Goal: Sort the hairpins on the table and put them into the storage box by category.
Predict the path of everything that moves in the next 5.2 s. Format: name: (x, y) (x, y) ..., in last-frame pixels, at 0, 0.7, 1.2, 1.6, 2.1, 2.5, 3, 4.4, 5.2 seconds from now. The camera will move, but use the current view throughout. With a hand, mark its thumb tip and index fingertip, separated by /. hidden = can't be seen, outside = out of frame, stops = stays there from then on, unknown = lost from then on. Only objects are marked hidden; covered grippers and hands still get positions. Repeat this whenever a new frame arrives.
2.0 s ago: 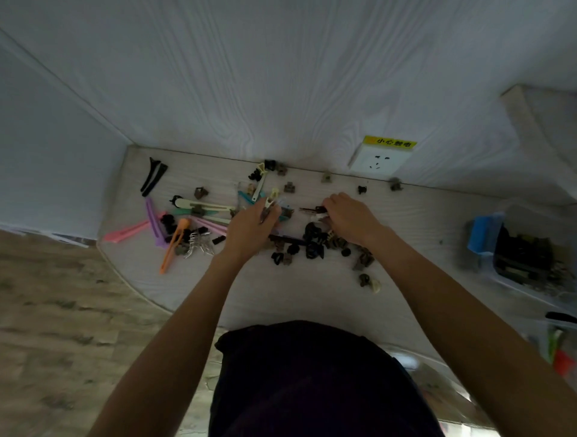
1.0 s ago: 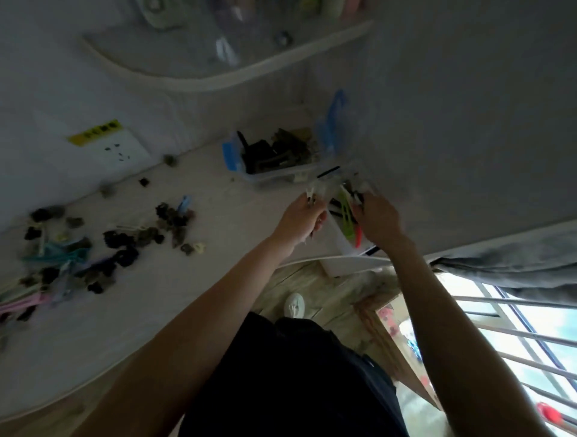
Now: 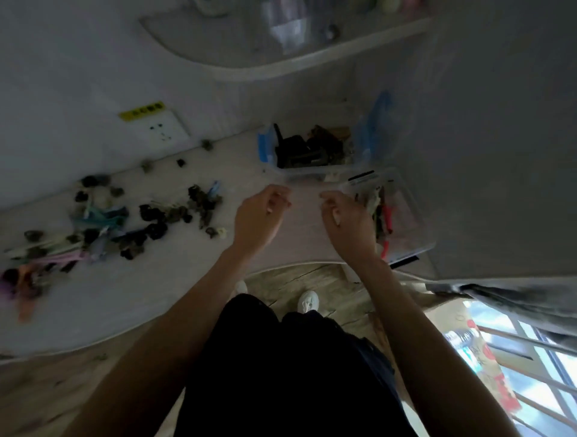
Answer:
light blue hair clip: (214, 190) (203, 201) (195, 209) (194, 202) (173, 195) (151, 196) hidden hidden hidden
long teal hair clip: (99, 221) (99, 221) (99, 221) (99, 221) (99, 221) (99, 221) (99, 221) (99, 221) (110, 207)
long light pink hair clip: (61, 258) (61, 258) (61, 258) (61, 258) (61, 258) (61, 258) (61, 258) (61, 258) (84, 229)
left hand: (285, 195)/(292, 195) (162, 216)/(168, 194) (149, 201)/(156, 200) (139, 202)/(157, 197) (133, 189)/(130, 170) (130, 201)/(126, 192) (77, 244)/(71, 244) (19, 260)/(27, 268) (61, 248)/(58, 247)
right hand: (326, 203)/(321, 195) (223, 192)/(212, 184) (189, 209)/(196, 208) (199, 205)/(203, 204) (173, 197)/(177, 196) (156, 198)/(158, 199) (155, 224)/(151, 220) (118, 218)/(128, 212) (108, 214)/(117, 204)

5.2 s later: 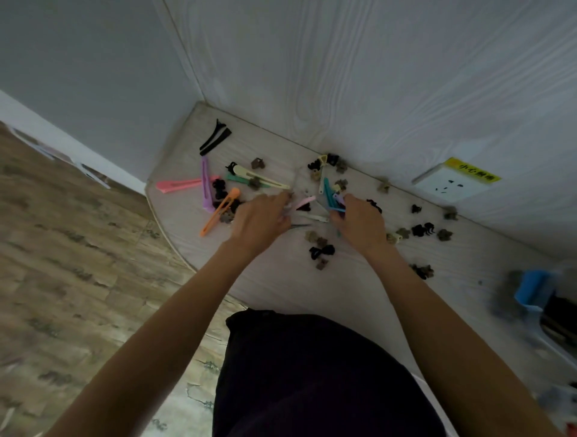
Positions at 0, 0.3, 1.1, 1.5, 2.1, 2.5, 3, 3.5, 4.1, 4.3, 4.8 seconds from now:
long teal hair clip: (330, 196) (327, 194) (374, 205) (521, 351) outside hidden hidden hidden hidden hidden hidden
long light pink hair clip: (304, 202) (303, 227) (291, 209) (378, 281) outside outside hidden hidden hidden hidden hidden
long purple hair clip: (206, 184) (206, 184) (206, 184) (206, 184) (206, 184) (206, 184) (206, 184) (206, 184) (222, 185) (249, 186) (242, 191)
long orange hair clip: (220, 212) (220, 212) (220, 212) (220, 212) (220, 212) (220, 212) (220, 212) (220, 212) (240, 203) (261, 205) (256, 205)
long coral pink hair clip: (179, 185) (179, 185) (179, 185) (179, 185) (179, 185) (179, 185) (179, 185) (179, 185) (195, 175) hidden hidden
long cream hair clip: (260, 178) (260, 178) (260, 178) (260, 178) (260, 178) (260, 178) (260, 178) (260, 178) (249, 173) (280, 187) (297, 190)
left hand: (285, 209)/(280, 203) (295, 230)/(285, 219) (287, 218)/(276, 220) (378, 271)/(378, 280) outside outside (554, 413)/(564, 414) (250, 244)/(233, 219) (237, 209)/(216, 175) (245, 215)/(239, 185) (242, 206)/(236, 192)
right hand: (332, 207)/(339, 199) (327, 204)/(339, 202) (371, 204)/(371, 203) (519, 345)/(504, 339) outside outside outside (341, 279)/(333, 261) (272, 208)/(270, 173) (296, 212)/(299, 188) (312, 195)/(314, 188)

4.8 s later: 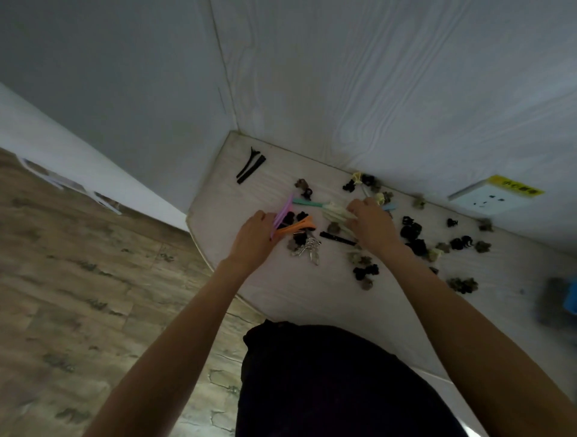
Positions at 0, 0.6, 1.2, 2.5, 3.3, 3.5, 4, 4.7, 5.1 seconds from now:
long purple hair clip: (281, 216) (266, 214) (241, 196) (273, 223) (259, 222) (303, 216) (525, 407) outside outside
long orange hair clip: (294, 228) (280, 218) (257, 194) (289, 198) (275, 201) (324, 200) outside outside outside
long coral pink hair clip: hidden hidden hidden (281, 205) (266, 207) (312, 205) outside outside outside
long cream hair clip: (337, 212) (338, 214) (310, 199) (326, 235) (353, 213) (397, 214) outside outside hidden
slim black hair clip: (338, 239) (338, 239) (338, 239) (334, 237) (379, 246) (393, 248) outside hidden hidden
slim black hair clip: hidden (297, 231) (297, 231) (297, 232) (293, 209) (336, 208) outside hidden hidden
left hand: (284, 231)/(275, 217) (276, 231)/(258, 206) (252, 205)/(245, 194) (296, 218)/(280, 199) (281, 216)/(274, 221) (321, 212)/(315, 207) outside outside outside
right hand: (351, 216)/(352, 209) (359, 217)/(357, 211) (324, 197)/(326, 196) (339, 234)/(341, 229) (359, 221)/(361, 216) (390, 223)/(385, 231) outside outside outside

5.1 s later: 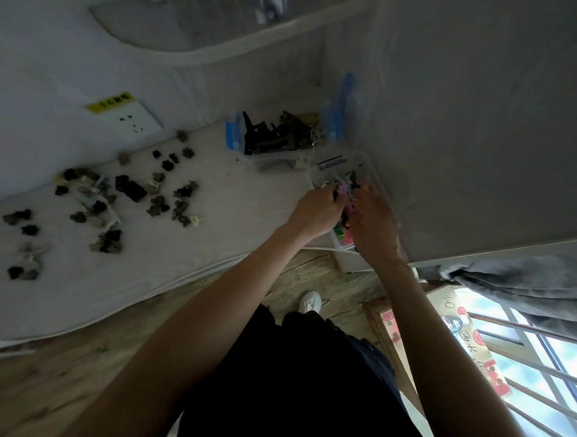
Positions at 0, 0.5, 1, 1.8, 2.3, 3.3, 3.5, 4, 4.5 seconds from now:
long orange hair clip: (345, 179) (357, 195) stops
long coral pink hair clip: (342, 191) (340, 224) hidden hidden hidden hidden hidden hidden hidden
light blue hair clip: (98, 184) (98, 184) (98, 184) (98, 184) (98, 187) (107, 205) (107, 208) (99, 192) (102, 206)
pale green hair clip: (85, 204) (85, 204) (85, 204) (85, 204) (94, 208) (100, 246) (101, 245) (62, 253) outside
left hand: (340, 190)/(340, 195) (134, 210)/(130, 198) (109, 215)/(104, 194) (97, 236)/(106, 225) (75, 206)/(79, 202) (92, 256)/(91, 246) (87, 254)/(94, 245) (53, 265)/(57, 272) outside
right hand: (354, 206)/(355, 190) (192, 211)/(185, 201) (114, 189)/(106, 179) (101, 182)/(110, 185) (95, 190)/(103, 179) (108, 205)/(120, 198) (111, 204)/(121, 198) (105, 193)/(116, 194) (106, 208)/(118, 208)

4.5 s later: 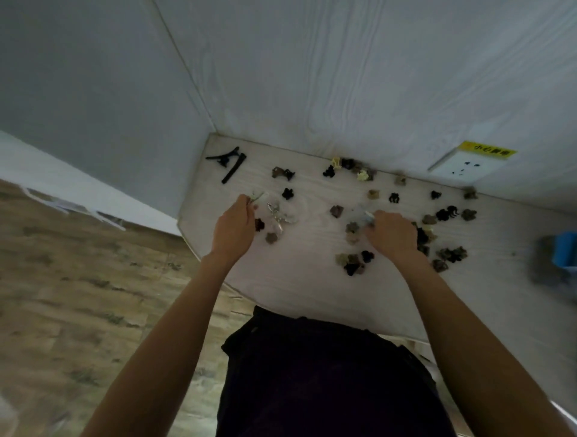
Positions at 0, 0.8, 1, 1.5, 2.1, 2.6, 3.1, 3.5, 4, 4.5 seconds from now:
black alligator hair clip: (224, 157) (254, 188) (246, 183) (218, 179) (443, 276) hidden hidden hidden hidden hidden
flat black hair clip: (234, 169) (258, 191) (258, 188) (256, 181) (565, 352) outside hidden hidden hidden hidden
light blue hair clip: (365, 215) (273, 164) (268, 167) (259, 174) outside hidden hidden hidden hidden hidden
pale green hair clip: (256, 197) (252, 179) (241, 179) (210, 182) (429, 286) outside hidden hidden hidden hidden
left hand: (250, 204)/(250, 211) (252, 192)/(246, 184) (255, 182)/(242, 188) (215, 182)/(220, 198) (440, 276)/(431, 267) outside outside outside outside outside
right hand: (369, 220)/(377, 227) (274, 177)/(281, 175) (264, 176)/(277, 172) (264, 180)/(270, 176) (563, 354)/(554, 364) outside outside outside outside outside

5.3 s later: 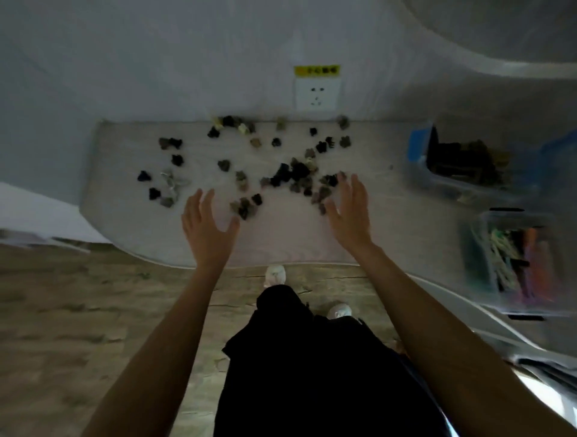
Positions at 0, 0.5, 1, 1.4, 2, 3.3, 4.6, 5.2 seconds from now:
silver metal claw clip: (171, 183) (173, 178) (249, 189) (242, 180) stops
handful of small dark claw clips: hidden hidden (266, 200) (257, 206) (264, 199) (472, 144) hidden hidden
handful of small brown and black claw clips: hidden hidden hidden hidden hidden hidden (281, 189) (295, 186)
left hand: (235, 216)/(211, 194) (166, 173)/(154, 165) (260, 204)/(233, 166) (254, 218)/(242, 191) (258, 204)/(258, 190) (455, 134)/(474, 118) (273, 199)/(260, 168) (293, 192)/(293, 178)
right hand: (326, 198)/(341, 175) (273, 176)/(284, 158) (278, 218)/(297, 176) (260, 219)/(274, 190) (263, 205)/(267, 189) (479, 144)/(488, 125) (293, 200)/(291, 171) (295, 199)/(297, 178)

